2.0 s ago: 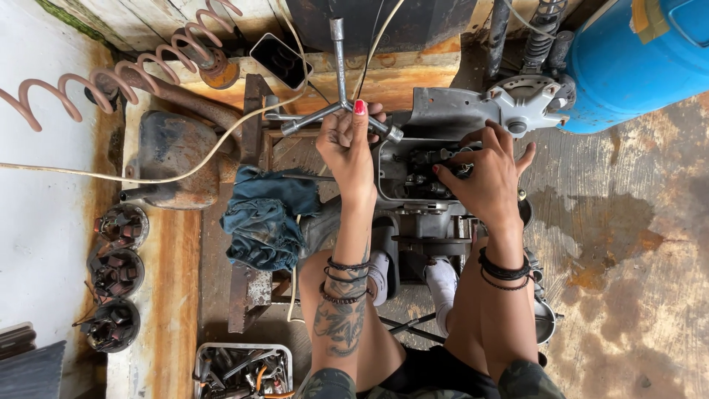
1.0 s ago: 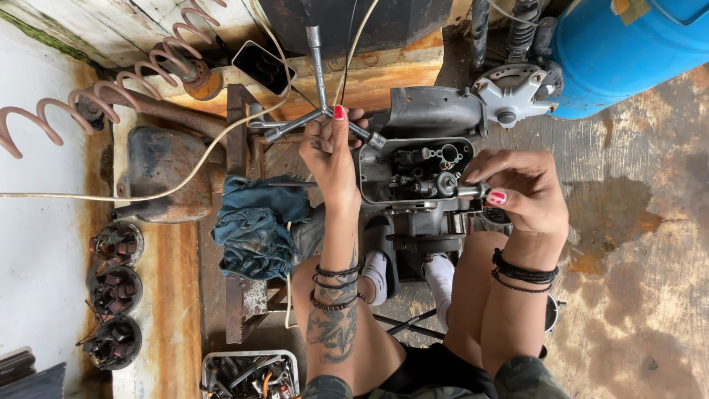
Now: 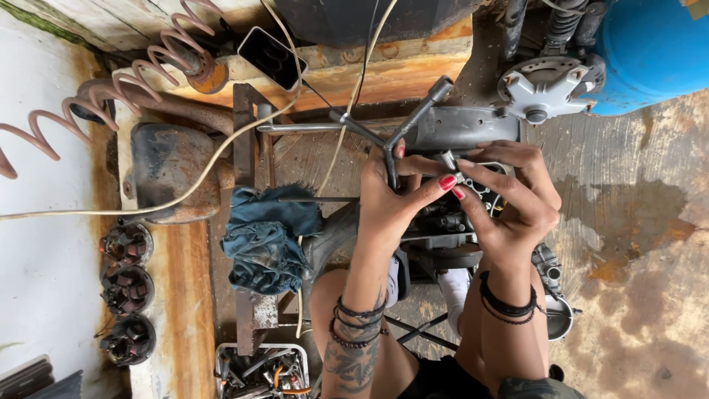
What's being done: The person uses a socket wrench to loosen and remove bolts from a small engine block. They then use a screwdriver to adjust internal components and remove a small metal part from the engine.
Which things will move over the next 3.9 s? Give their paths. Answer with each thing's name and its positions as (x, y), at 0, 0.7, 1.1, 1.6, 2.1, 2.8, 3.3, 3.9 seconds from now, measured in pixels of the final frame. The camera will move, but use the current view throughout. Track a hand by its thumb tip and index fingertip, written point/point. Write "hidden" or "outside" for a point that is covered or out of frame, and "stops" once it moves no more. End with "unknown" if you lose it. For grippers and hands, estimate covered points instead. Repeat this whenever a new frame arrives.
Y-shaped socket wrench: (388, 145) (344, 144) (355, 145) (351, 148) (350, 148) (347, 149) (349, 150) (350, 155)
small chrome socket: (451, 164) (409, 153) (420, 156) (417, 158) (412, 159) (403, 149) (404, 155) (391, 154)
left hand: (446, 176)/(403, 152) (406, 156)/(365, 146) (417, 160)/(377, 150) (411, 165)/(372, 148) (405, 170)/(372, 147) (406, 157)/(378, 157) (409, 166)/(377, 151) (393, 171)/(381, 155)
right hand: (448, 185)/(462, 168) (445, 200)/(468, 210) (436, 204)/(453, 217) (443, 200)/(452, 209) (436, 196)/(460, 197) (462, 198)/(462, 203) (447, 195)/(447, 199) (446, 191)/(443, 200)

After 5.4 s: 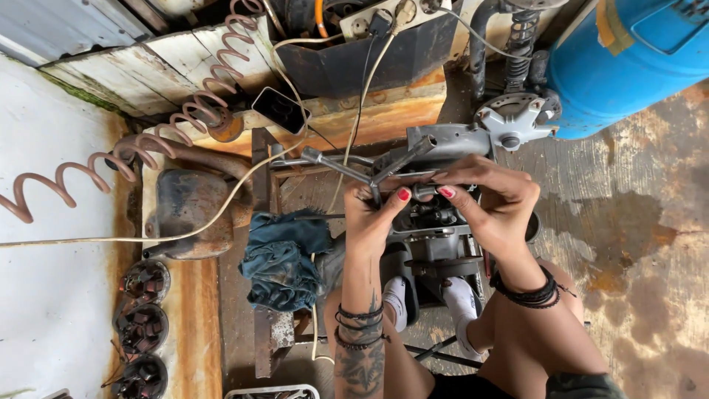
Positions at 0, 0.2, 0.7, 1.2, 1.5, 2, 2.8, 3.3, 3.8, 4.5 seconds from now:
Y-shaped socket wrench: (372, 182) (381, 180) (382, 179) (370, 178) (376, 178) (380, 181) (370, 214) (350, 241) (330, 269) (326, 367)
small chrome socket: (424, 192) (436, 187) (438, 178) (425, 179) (430, 176) (429, 176) (401, 254) (387, 280) (372, 307) outside
left hand: (416, 187)/(420, 178) (430, 181)/(433, 173) (432, 179)/(431, 171) (420, 180)/(413, 167) (427, 181)/(419, 165) (423, 179)/(421, 166) (383, 221)/(383, 220) unknown
right hand: (437, 184)/(438, 183) (450, 184)/(450, 181) (445, 177)/(451, 178) (429, 184)/(437, 183) (435, 179)/(441, 179) (444, 182)/(447, 172) (519, 261)/(523, 258) (509, 245)/(510, 239) (524, 264)/(519, 257) (538, 394)/(532, 387)

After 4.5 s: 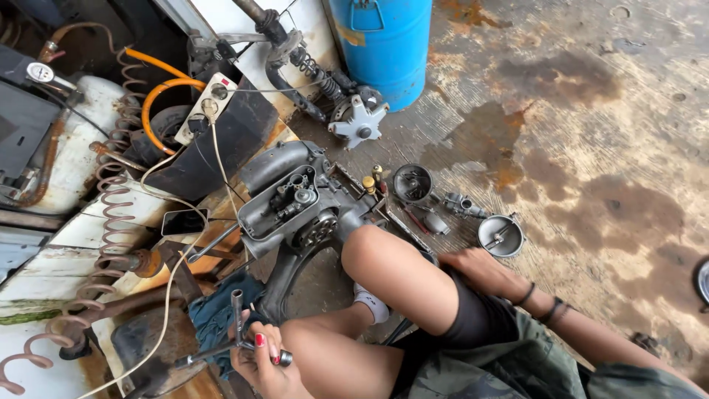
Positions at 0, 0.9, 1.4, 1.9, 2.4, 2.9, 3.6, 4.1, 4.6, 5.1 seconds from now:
Y-shaped socket wrench: (237, 342) (298, 283) (290, 164) (311, 179) (305, 148) (302, 144) (303, 141) (302, 153) stops
left hand: (260, 333)/(248, 313) (302, 277)/(329, 254) (293, 155)/(296, 153) (280, 168)/(263, 155) (275, 147)/(268, 132) (270, 133)/(268, 119) (272, 134)/(270, 120) (270, 142)/(271, 132) (268, 136)/(269, 132) (270, 135)/(268, 123)
right hand: (451, 274)/(446, 273) (467, 215)/(448, 188) (300, 162)/(280, 146) (325, 186)/(308, 172) (337, 118)/(329, 127) (324, 130)/(321, 134) (324, 128)/(319, 130) (321, 137)/(317, 141) (308, 129)/(309, 125) (314, 140)/(325, 137)

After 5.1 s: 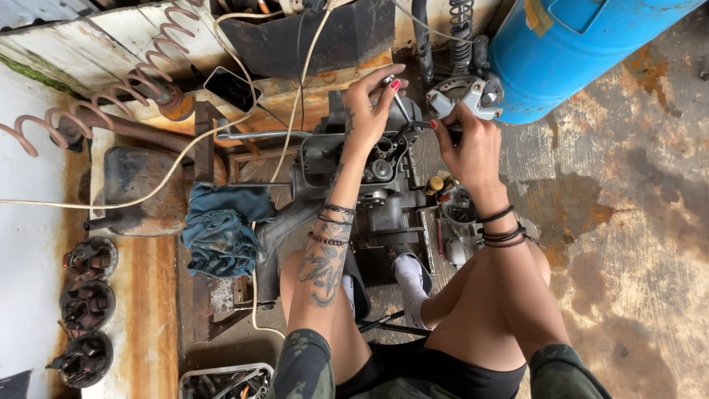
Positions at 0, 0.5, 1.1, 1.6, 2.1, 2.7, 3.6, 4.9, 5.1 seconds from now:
Y-shaped socket wrench: (411, 124) (412, 123) (413, 120) (417, 118) (412, 115) (409, 118) (466, 142) (437, 126) (416, 120)
left hand: (395, 82)/(403, 66) (399, 77)/(400, 60) (409, 26)/(420, 31) (416, 25)/(423, 40) (414, 23)/(422, 30) (385, 50)/(387, 38) (368, 112)/(352, 76) (380, 125)/(362, 83) (379, 121)/(362, 84)
right hand: (436, 121)/(450, 127) (435, 120)/(452, 124) (433, 123)/(444, 125) (449, 81)/(427, 49) (428, 109)/(411, 70) (416, 131)/(408, 119) (464, 123)/(465, 137) (434, 117)/(447, 121) (414, 110)/(424, 99)

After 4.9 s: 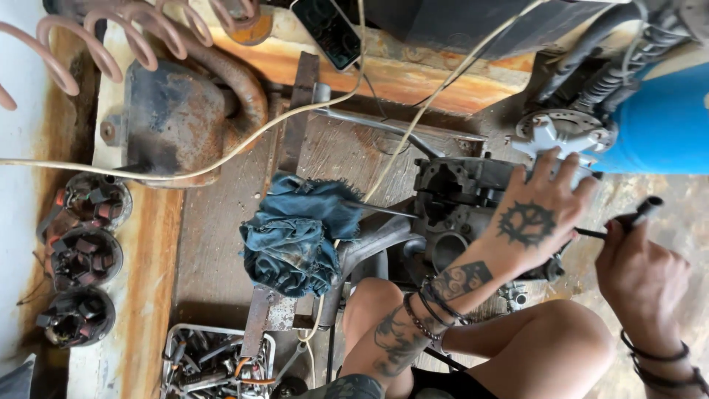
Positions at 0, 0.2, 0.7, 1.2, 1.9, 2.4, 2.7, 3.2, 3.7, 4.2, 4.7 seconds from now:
Y-shaped socket wrench: (613, 233) (615, 237) (636, 257) (621, 240) (617, 237) (619, 244) (627, 250) (631, 245) (623, 244) (638, 248) (646, 248)
left hand: (574, 229)/(586, 175) (577, 225)/(586, 177) (679, 204)/(676, 205) (683, 132)/(681, 156) (666, 133)/(657, 165) (673, 138)/(665, 169) (693, 140)/(680, 170) (700, 173)/(648, 215) (700, 189)/(652, 227) (661, 163)/(648, 202) (690, 114)/(678, 146)
right hand: (616, 223)/(628, 233) (618, 224)/(639, 219) outside outside/(700, 268) outside outside outside outside outside/(690, 205) outside/(706, 219) outside/(695, 267)

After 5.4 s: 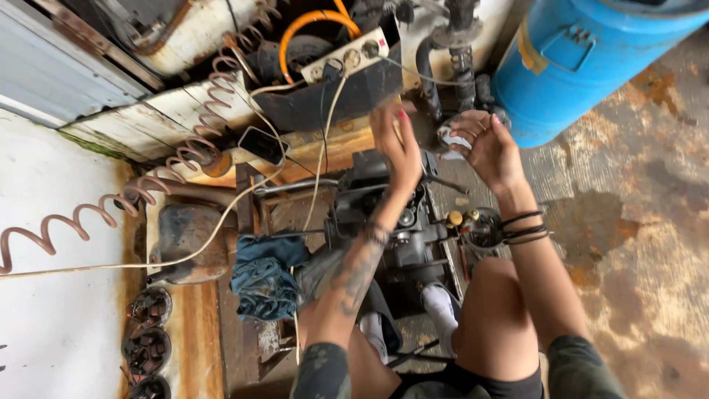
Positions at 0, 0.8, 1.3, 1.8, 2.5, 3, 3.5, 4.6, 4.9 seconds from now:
Y-shaped socket wrench: (430, 177) (428, 170) (427, 164) (424, 165) (426, 177) (424, 176) (420, 169) (438, 164) (437, 162)
left hand: (400, 110)/(406, 107) (481, 193)/(460, 206) (478, 195)/(457, 205) (474, 190)/(458, 204) (465, 203)/(461, 204) (478, 161)/(468, 138) (394, 119)/(404, 116) (423, 184)/(444, 195) (429, 201)/(446, 186)
right hand: (495, 117)/(464, 114) (399, 124)/(420, 144) (404, 121)/(422, 142) (406, 119)/(414, 142) (429, 121)/(414, 147) (421, 179)/(412, 182) (422, 168)/(424, 146) (433, 116)/(425, 141) (436, 106)/(422, 131)

